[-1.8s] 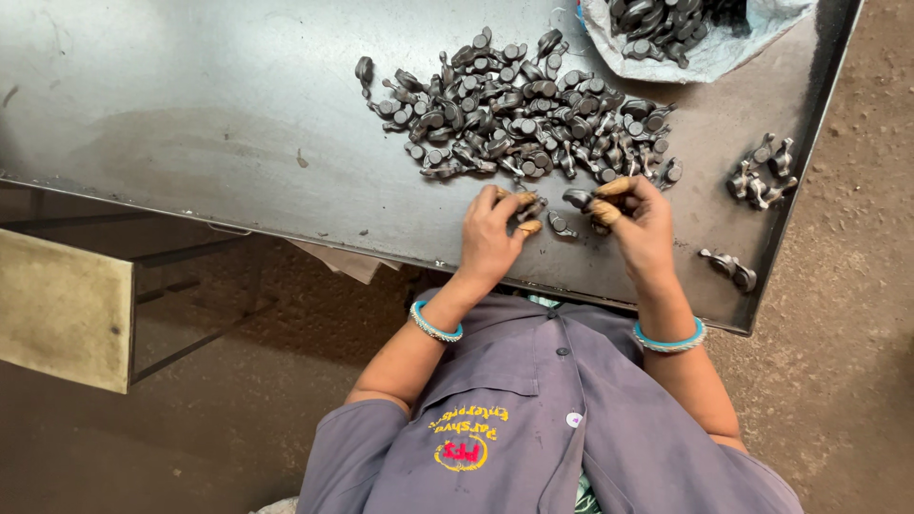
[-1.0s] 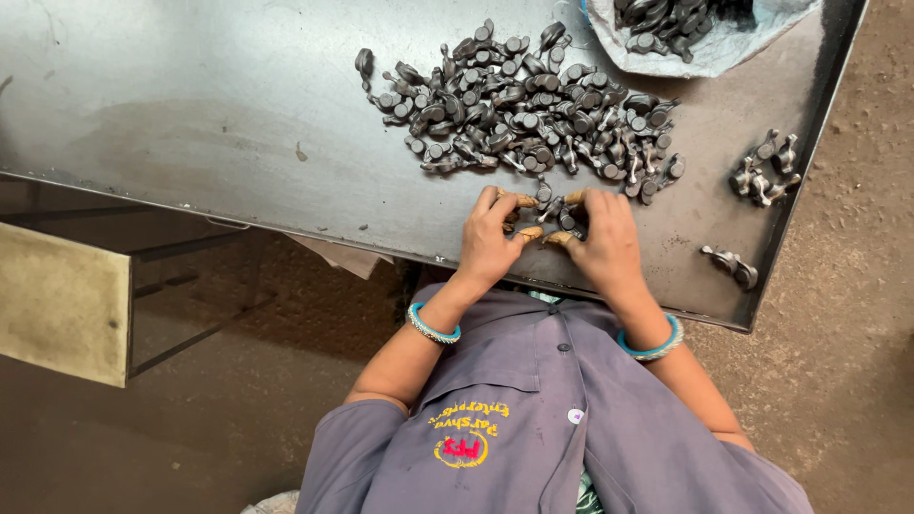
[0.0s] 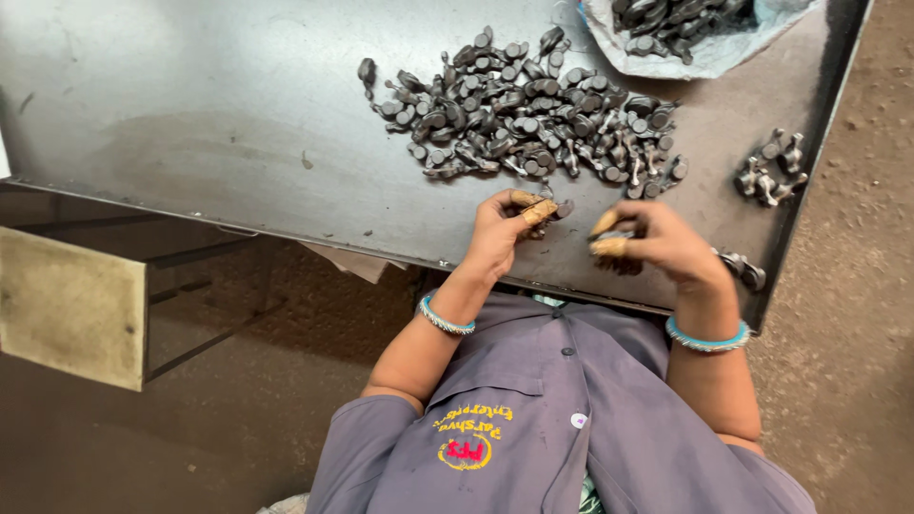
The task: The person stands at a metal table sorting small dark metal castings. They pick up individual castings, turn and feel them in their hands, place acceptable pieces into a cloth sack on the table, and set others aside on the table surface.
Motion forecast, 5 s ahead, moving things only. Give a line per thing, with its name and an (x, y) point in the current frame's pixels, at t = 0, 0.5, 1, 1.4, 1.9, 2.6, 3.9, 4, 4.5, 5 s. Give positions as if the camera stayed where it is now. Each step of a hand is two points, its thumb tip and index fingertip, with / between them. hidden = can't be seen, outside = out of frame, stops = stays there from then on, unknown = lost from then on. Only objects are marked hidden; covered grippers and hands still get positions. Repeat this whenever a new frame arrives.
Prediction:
dark metal casting: (554, 211) (569, 220) (570, 227) hidden hidden hidden hidden hidden hidden hidden
dark metal casting: (546, 190) (546, 190) (546, 190) (546, 190) (573, 202) hidden hidden hidden hidden hidden
left hand: (550, 201)/(545, 197) (554, 203)/(562, 201) (558, 212)/(553, 214) (508, 194)/(497, 148) (514, 187)/(491, 137) (504, 185)/(491, 138) (542, 210)/(528, 178) (538, 208)/(524, 176) (517, 200)/(504, 173) (527, 201)/(523, 182)
right hand: (603, 249)/(598, 238) (589, 221)/(589, 201) (588, 223)/(593, 217) (567, 179)/(586, 153) (566, 214)/(582, 186) (545, 180)/(554, 145) (621, 224)/(617, 210) (626, 223)/(617, 208) (604, 219)/(604, 200) (574, 212)/(582, 203)

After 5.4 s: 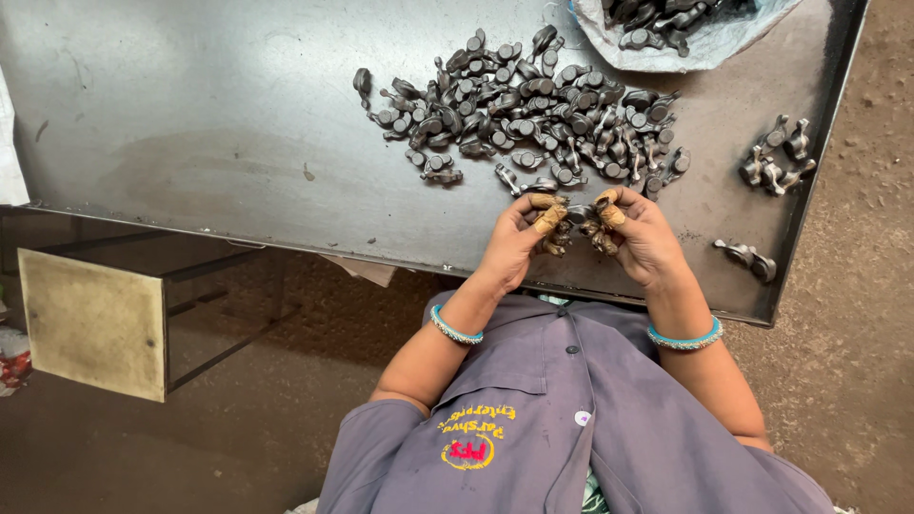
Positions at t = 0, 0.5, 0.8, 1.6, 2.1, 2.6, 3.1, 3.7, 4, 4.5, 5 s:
dark metal casting: (538, 186) (538, 186) (548, 192) (593, 210) (764, 153) (774, 152) stops
dark metal casting: hidden (530, 202) (528, 202) (550, 218) (549, 220) (552, 216) (601, 215) (616, 175) hidden hidden hidden
dark metal casting: (507, 178) (507, 178) (515, 179) (536, 181) (534, 186) (534, 186) (534, 186) (534, 186) (552, 190) (596, 232) (618, 228)
small bunch of dark metal castings: (438, 170) (438, 170) (438, 170) (438, 170) (438, 170) (439, 170) (462, 185) (503, 191) (525, 193) (549, 196) (548, 197)
left hand: (556, 211)/(561, 200) (510, 194)/(511, 185) (500, 187)/(492, 168) (527, 206)/(530, 188) (483, 182)/(441, 138) (459, 185)/(410, 137) (478, 206)/(444, 163) (516, 222)/(492, 180) (531, 227)/(511, 187) (550, 230)/(531, 195) (550, 230)/(531, 194)
right hand: (606, 207)/(604, 201) (605, 170)/(621, 135) (557, 203)/(547, 180) (610, 214)/(604, 199) (754, 160)/(794, 156) (545, 238)/(568, 204) (613, 220)/(614, 204) (610, 194)/(614, 170) (563, 199)/(559, 171) (593, 243)/(598, 224) (633, 220)/(620, 212)

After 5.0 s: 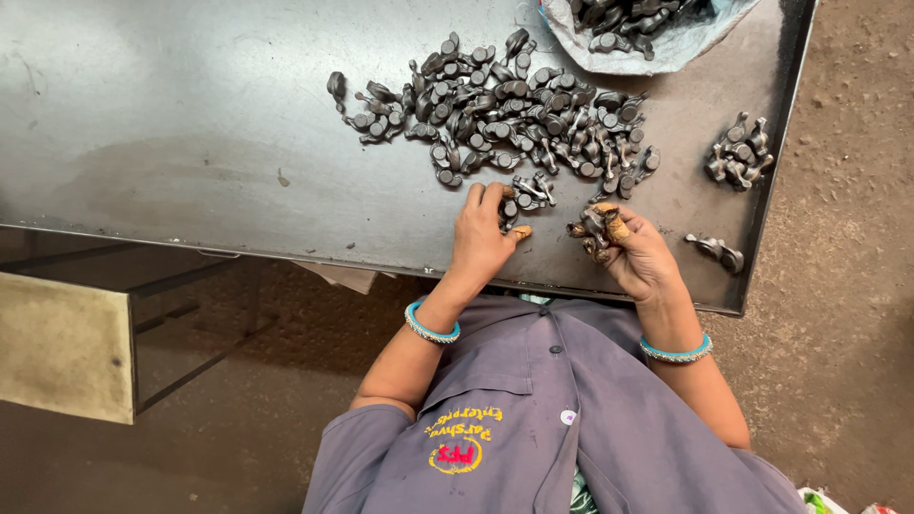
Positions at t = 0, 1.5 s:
right hand: (609, 217)/(596, 211) (620, 182)/(629, 160)

